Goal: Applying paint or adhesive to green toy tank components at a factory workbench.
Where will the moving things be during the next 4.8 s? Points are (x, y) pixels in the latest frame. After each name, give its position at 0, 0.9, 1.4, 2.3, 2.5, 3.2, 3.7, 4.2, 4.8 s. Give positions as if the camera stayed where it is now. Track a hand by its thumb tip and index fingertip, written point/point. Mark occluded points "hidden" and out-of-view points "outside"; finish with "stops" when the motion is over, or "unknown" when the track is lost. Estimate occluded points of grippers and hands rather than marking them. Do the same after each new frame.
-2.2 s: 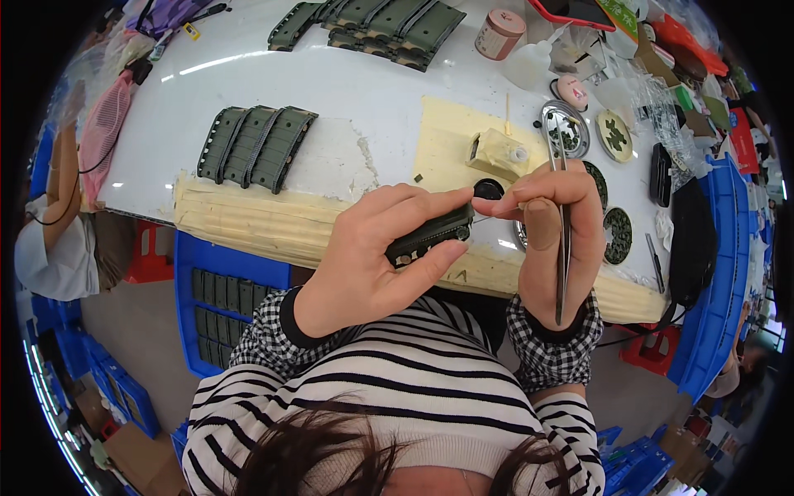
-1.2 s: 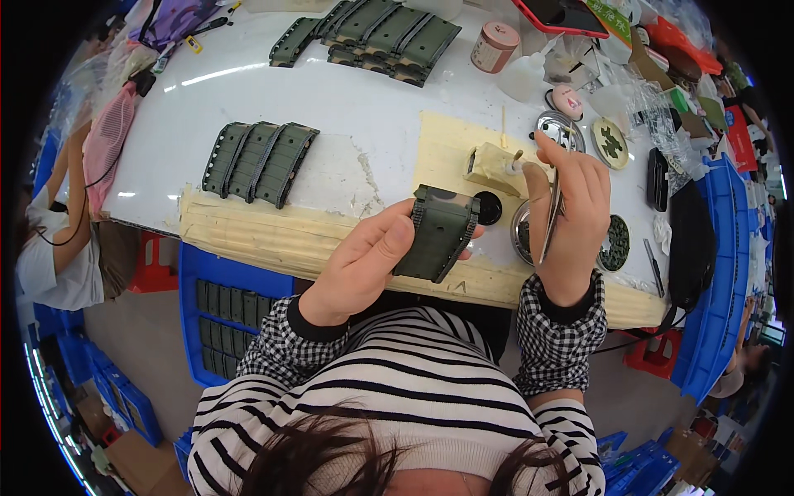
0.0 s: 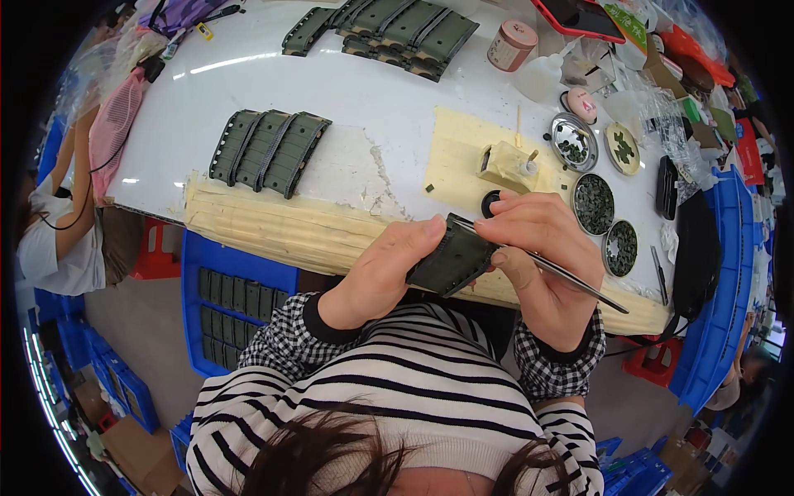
metal tweezers: (546, 264) (593, 263) (603, 262) (600, 262) (598, 262) (582, 258) (597, 280) (600, 282) (599, 275)
green toy tank hull: (452, 257) (348, 178) (326, 168) (263, 145) (211, 133) (172, 273) (280, 247) stops
green toy tank hull: (295, 154) (295, 154) (295, 154) (254, 139) (211, 128) (165, 273) (219, 259) (271, 247) (271, 247)
green toy tank hull: (263, 150) (263, 150) (263, 150) (238, 138) (200, 190) (157, 276) (208, 258) (256, 243) (256, 243)
green toy tank hull: (233, 146) (233, 146) (233, 146) (233, 146) (233, 146) (233, 146) (233, 146) (233, 146) (184, 253)
left hand: (431, 215)/(477, 244) (373, 192)/(340, 149) (346, 177)/(317, 150) (272, 159)/(225, 136) (213, 166)/(185, 143) (188, 267)/(168, 282) (294, 242)/(269, 228) (198, 193)/(168, 184) (198, 248)/(183, 250)
right hand: (488, 259)/(487, 228) (575, 253)/(561, 227) (606, 258)/(577, 233) (596, 257)/(570, 241) (596, 257)/(570, 241) (588, 254)/(555, 233) (603, 285)/(573, 258) (595, 279)/(570, 255) (599, 272)/(572, 248)

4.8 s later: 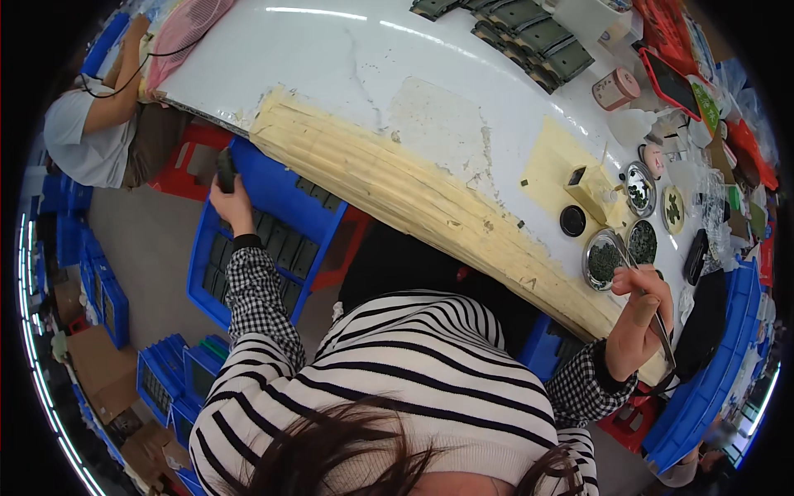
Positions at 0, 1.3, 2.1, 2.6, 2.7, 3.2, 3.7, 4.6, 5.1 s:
metal tweezers: (649, 300) (655, 334) (639, 278) (638, 277) (640, 278) (623, 289) (628, 287) (618, 296) (632, 290)
green toy tank hull: (433, 6) outside (497, 146) (508, 179) (515, 186) (545, 242) (546, 245) (544, 246) (541, 240)
left hand: (235, 174)/(217, 172) (426, 5)/outside (505, 135)/(514, 113) (523, 168)/(520, 134) (532, 173)/(528, 133) (552, 209)/(561, 238) (556, 212)/(554, 246) (551, 212)/(548, 243) (550, 213)/(562, 214)
right hand: (651, 297)/(631, 273) (660, 325)/(655, 292) (622, 255)/(618, 250) (620, 252)/(618, 247) (623, 255)/(619, 247) (585, 288)/(586, 244) (593, 282)/(588, 248) (573, 295)/(576, 249) (611, 270)/(593, 250)

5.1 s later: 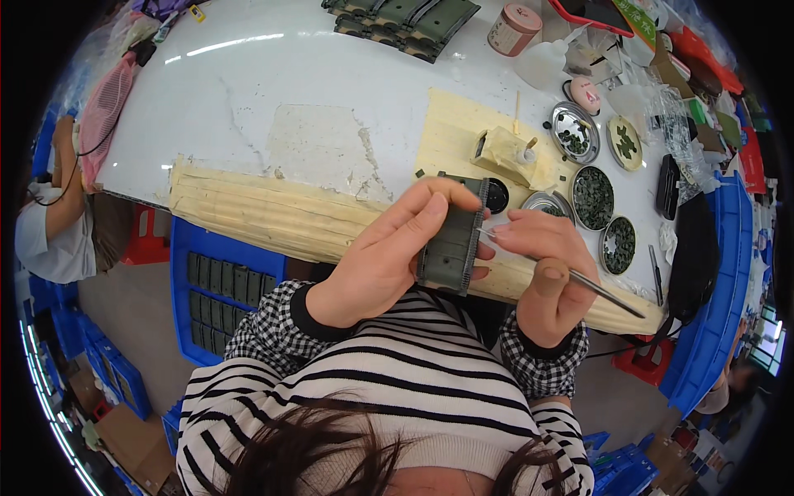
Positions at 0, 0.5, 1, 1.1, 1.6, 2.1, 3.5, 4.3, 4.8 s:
metal tweezers: (566, 272) (557, 230) (554, 231) (554, 231) (558, 273) (544, 267) (534, 296) (536, 307) (536, 307)
green toy tank hull: (452, 233) (400, 202) (392, 193) (395, 196) (402, 199) hidden (408, 208) (413, 213) (414, 212)
tiny green plastic part: (478, 229) hidden hidden hidden (473, 220) (461, 218) (463, 227) (467, 236) (470, 236)
left hand: (444, 205)/(467, 198) (412, 209)/(423, 155) (387, 190)/(403, 149) (388, 190)/(405, 149) (399, 190)/(414, 158) unknown
right hand: (530, 255)/(506, 234) (522, 208)/(513, 200) (516, 207)/(511, 198) (518, 208)/(511, 199) (529, 255)/(505, 231) (511, 248)/(485, 224) (492, 268)/(482, 245) (495, 276)/(485, 254) (501, 283)/(489, 255)

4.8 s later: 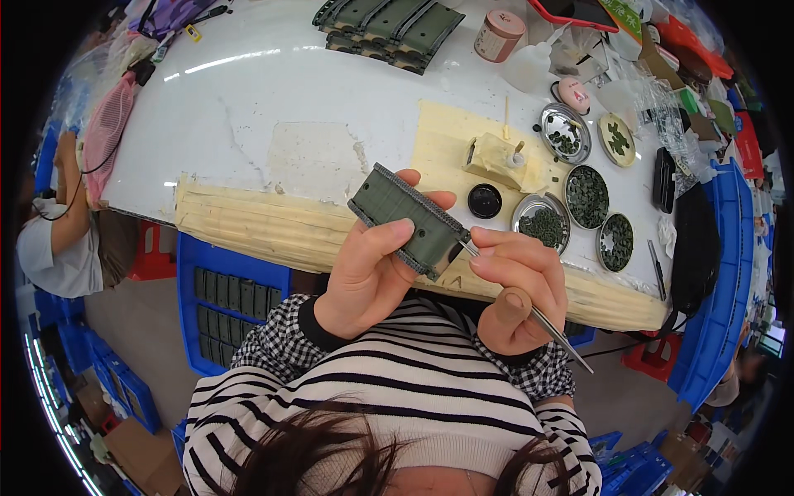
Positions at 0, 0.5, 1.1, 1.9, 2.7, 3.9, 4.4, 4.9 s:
metal tweezers: (528, 306) (576, 286) (598, 247) (596, 241) (538, 280) (550, 270) (545, 228) (559, 238)
green toy tank hull: (408, 221) (398, 204) (394, 204) (417, 224) (452, 266) (447, 251) (387, 206) (372, 210)
left hand: (400, 223)/(410, 174) (327, 177)/(408, 166) (365, 180)/(400, 151) (412, 209)/(431, 195) (438, 218)/(462, 249) (434, 221)/(458, 208) (395, 209)/(399, 155) (376, 201)/(378, 163)
right hand: (492, 284)/(480, 258) (608, 309)/(547, 249) (580, 225)/(565, 216) (571, 218)/(560, 213) (496, 273)/(478, 244) (520, 253)/(492, 235) (507, 208)/(500, 204) (521, 212)/(508, 207)

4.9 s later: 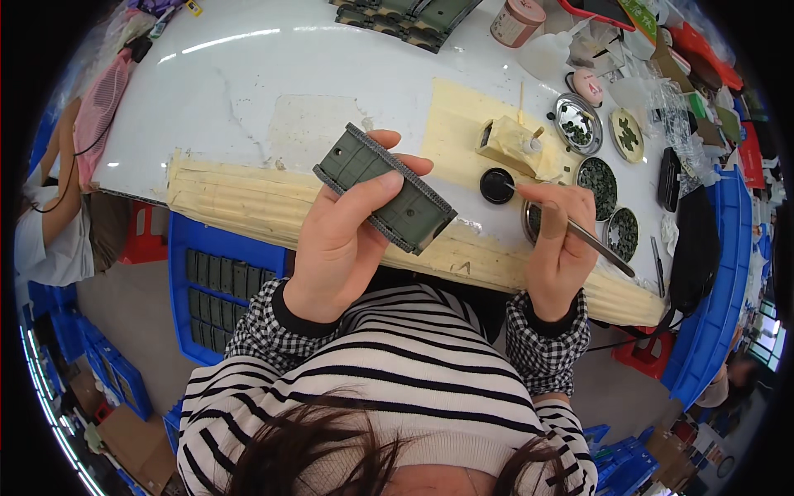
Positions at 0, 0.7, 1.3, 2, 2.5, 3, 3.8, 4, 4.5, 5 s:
metal tweezers: (574, 228) (542, 274) (539, 276) (524, 307) (523, 308) (528, 304) (523, 307) (523, 307) (576, 295) (570, 304)
green toy tank hull: (383, 188) (407, 187) (407, 187) (411, 190) (412, 190) (415, 191) (414, 191) (414, 191) (417, 167) (411, 143)
left hand: (390, 178)/(391, 139) (404, 168)/(416, 144) (405, 169)/(414, 145) (404, 175)/(414, 143) (404, 175)/(416, 144) (407, 175)/(421, 146) (405, 175)/(420, 146) (405, 174)/(420, 145) (330, 143)/(414, 129) (348, 124)/(428, 131)
right hand: (538, 200)/(524, 193) (498, 260)/(474, 236) (482, 259)/(469, 234) (462, 294)/(463, 254) (459, 305)/(464, 254) (471, 303)/(469, 254) (461, 305)/(463, 254) (463, 303)/(465, 253) (588, 318)/(531, 250) (577, 326)/(524, 249)

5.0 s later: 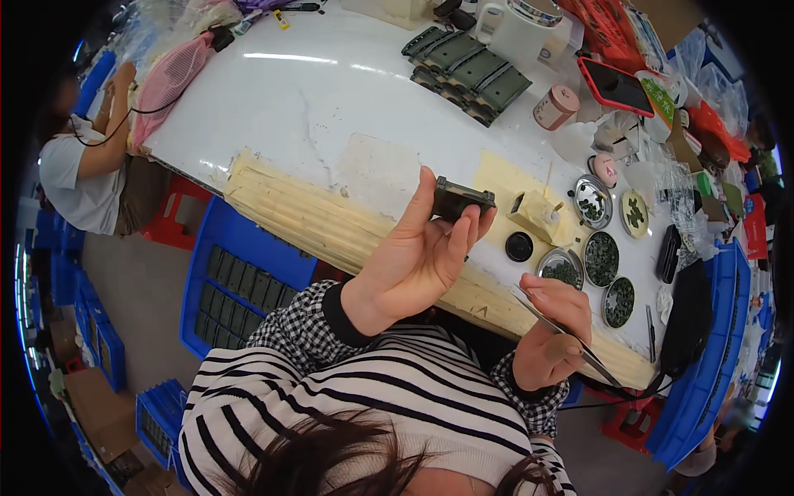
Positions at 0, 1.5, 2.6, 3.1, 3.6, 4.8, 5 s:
metal tweezers: (568, 337) (545, 319) (602, 260) (622, 280) (524, 346) (549, 324) (539, 322)
green toy tank hull: (462, 200) (479, 255) (479, 289) (473, 275) (475, 270) (475, 270) (479, 277)
tiny green plastic part: hidden hidden hidden hidden (489, 284) (521, 259) (516, 256)
left hand: (415, 173)/(476, 192) (486, 261)/(461, 183) (478, 306)/(495, 273) (479, 283)/(492, 221) (480, 273)/(483, 283) (475, 278)/(477, 207) (476, 285)/(477, 205)
right hand: (572, 353)/(537, 294) (490, 300)/(538, 291) (601, 258)/(607, 253) (609, 263)/(618, 258) (500, 293)/(509, 281) (527, 276)/(538, 263) (524, 272)/(534, 257)

